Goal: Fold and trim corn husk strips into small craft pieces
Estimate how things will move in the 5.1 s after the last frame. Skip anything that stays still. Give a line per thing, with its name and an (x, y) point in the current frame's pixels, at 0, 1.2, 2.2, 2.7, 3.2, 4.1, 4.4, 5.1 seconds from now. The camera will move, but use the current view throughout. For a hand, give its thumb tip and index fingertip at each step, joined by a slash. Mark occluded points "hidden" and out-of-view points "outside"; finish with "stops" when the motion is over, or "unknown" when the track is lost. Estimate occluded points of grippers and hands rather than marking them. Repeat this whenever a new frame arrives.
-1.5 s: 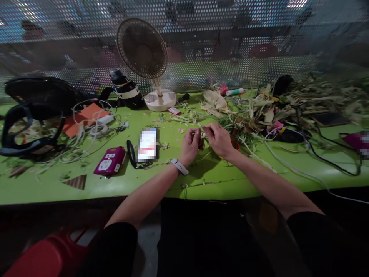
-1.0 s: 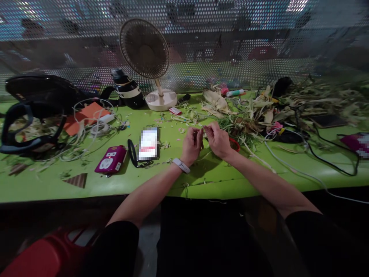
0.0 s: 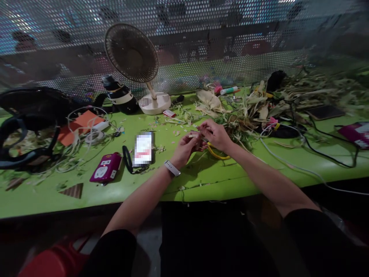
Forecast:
small pale corn husk strip: (197, 135) (197, 135) (198, 138) (194, 128) (192, 128) (197, 132) (193, 130) (198, 136)
left hand: (200, 134)/(199, 136) (204, 136)/(200, 141) (200, 134)/(199, 136) (195, 130)/(194, 129) (193, 129)/(192, 130) (202, 134)/(195, 133) (199, 132)/(192, 132) (205, 138)/(202, 140)
right hand: (200, 126)/(201, 129) (197, 130)/(202, 139) (206, 117)/(212, 129) (195, 138)/(198, 143) (199, 135)/(207, 140) (197, 127)/(202, 135) (196, 127)/(204, 135) (196, 128)/(205, 138)

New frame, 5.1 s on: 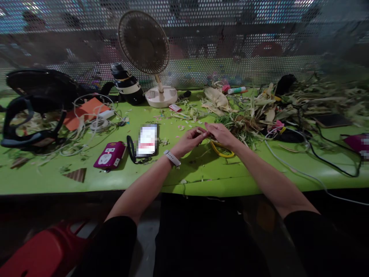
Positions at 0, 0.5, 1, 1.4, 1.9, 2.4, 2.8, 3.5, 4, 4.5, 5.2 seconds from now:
small pale corn husk strip: (204, 132) (205, 133) (206, 138) (205, 132) (203, 129) (205, 137) (206, 135) (206, 137) (203, 140) stops
left hand: (210, 134)/(206, 137) (210, 137)/(206, 138) (211, 143)/(208, 142) (208, 132)/(207, 132) (210, 133)/(205, 139) (214, 144)/(210, 146) (213, 140)/(209, 141) (210, 141)/(207, 145) (212, 147)/(207, 145) (210, 147)/(205, 145) (209, 144)/(207, 142)
right hand: (202, 123)/(209, 135) (202, 127)/(208, 136) (200, 133)/(209, 139) (203, 122)/(212, 133) (202, 124)/(209, 134) (203, 130)/(212, 137) (203, 127)/(212, 136) (203, 131)/(211, 138) (208, 138)/(212, 138) (204, 141)/(208, 142) (202, 131)/(211, 136)

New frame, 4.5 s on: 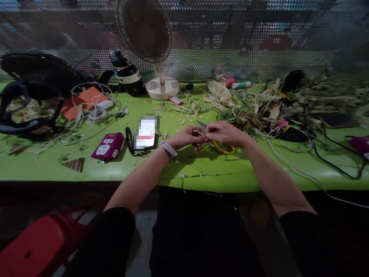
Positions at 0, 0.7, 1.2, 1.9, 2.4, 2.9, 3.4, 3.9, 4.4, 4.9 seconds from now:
small pale corn husk strip: (203, 135) (203, 133) (205, 134) (204, 139) (200, 116) (201, 114) (197, 114) (204, 120) (200, 119) (202, 123)
left hand: (210, 142)/(205, 140) (209, 139)/(207, 137) (206, 129)/(207, 132) (209, 135)/(207, 139) (201, 119)/(204, 119) (202, 119)/(201, 117) (199, 119)/(198, 116) (201, 122)/(203, 120) (204, 121)/(203, 124) (205, 124)/(205, 124)
right hand: (204, 136)/(208, 137) (202, 125)/(211, 131) (202, 121)/(207, 126) (201, 126)/(200, 113) (214, 109)/(216, 120) (198, 124)/(202, 129) (196, 127)/(201, 132) (208, 122)/(210, 128) (206, 128)/(207, 132) (206, 115)/(213, 130)

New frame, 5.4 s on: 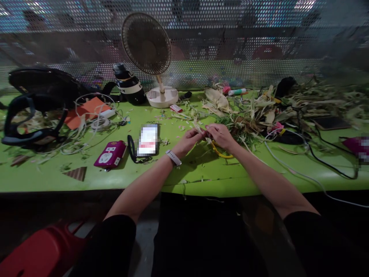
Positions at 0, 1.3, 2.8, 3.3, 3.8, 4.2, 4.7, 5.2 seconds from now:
small pale corn husk strip: (201, 129) (208, 141) (202, 125) (199, 124) (195, 130) (197, 130) (196, 128) (198, 130)
left hand: (207, 133)/(209, 133) (207, 139)/(207, 140) (203, 126)/(205, 125) (202, 128)/(200, 124) (203, 129)/(200, 128) (204, 130)/(203, 131) (201, 128)/(199, 128) (199, 129)/(198, 123)
right hand: (205, 125)/(212, 135) (206, 132)/(203, 137) (218, 113)/(218, 118) (201, 135)/(200, 134) (203, 133)/(202, 137) (202, 130)/(206, 138) (204, 128)/(208, 136) (199, 127)/(202, 135)

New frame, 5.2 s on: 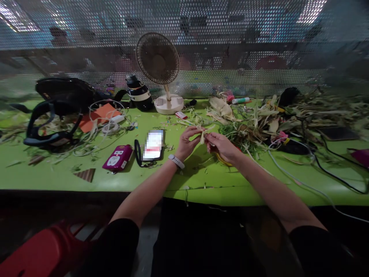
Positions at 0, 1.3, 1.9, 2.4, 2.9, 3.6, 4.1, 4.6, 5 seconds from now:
small pale corn husk strip: (202, 137) (210, 144) (211, 145) (216, 145) (213, 145) (213, 145) (213, 147) (205, 132) (204, 134)
left hand: (203, 136)/(203, 130) (208, 137)/(209, 137) (212, 140)/(209, 143) (213, 142)/(213, 142) (212, 140)/(210, 139) (213, 143)/(214, 139) (213, 141)/(213, 141) (206, 134)/(205, 133) (206, 134)/(203, 134)
right hand: (204, 134)/(205, 142) (208, 129)/(213, 143) (209, 132)/(215, 141) (211, 129)/(217, 139) (213, 129)/(218, 136) (208, 136)/(207, 139) (210, 132)/(209, 132) (202, 132)/(204, 141) (202, 134)/(206, 141)

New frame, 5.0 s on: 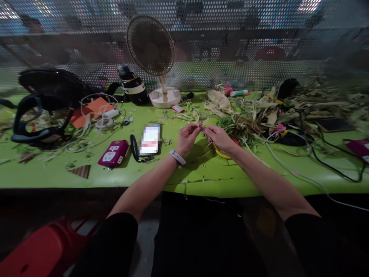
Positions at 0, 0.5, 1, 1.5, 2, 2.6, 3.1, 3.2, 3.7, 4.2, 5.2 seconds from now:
small pale corn husk strip: (202, 128) (206, 134) (210, 136) (204, 131) (204, 125) (204, 128) (201, 132) (203, 134) (207, 133) stops
left hand: (203, 128)/(201, 127) (203, 126)/(204, 129) (210, 134)/(208, 133) (208, 135)/(206, 135) (204, 127)/(204, 125) (204, 128)/(203, 129) (208, 136)/(205, 137) (209, 137)/(204, 139) (206, 135)/(205, 136) (207, 137)/(206, 139) (208, 134)/(205, 134)
right hand: (199, 127)/(204, 135) (204, 124)/(209, 135) (207, 121)/(215, 135) (204, 128)/(208, 137) (209, 120)/(214, 130) (206, 124)/(213, 128) (201, 129)/(206, 130) (200, 130)/(205, 132) (205, 124)/(209, 128) (203, 128)/(208, 132) (208, 126)/(213, 133)

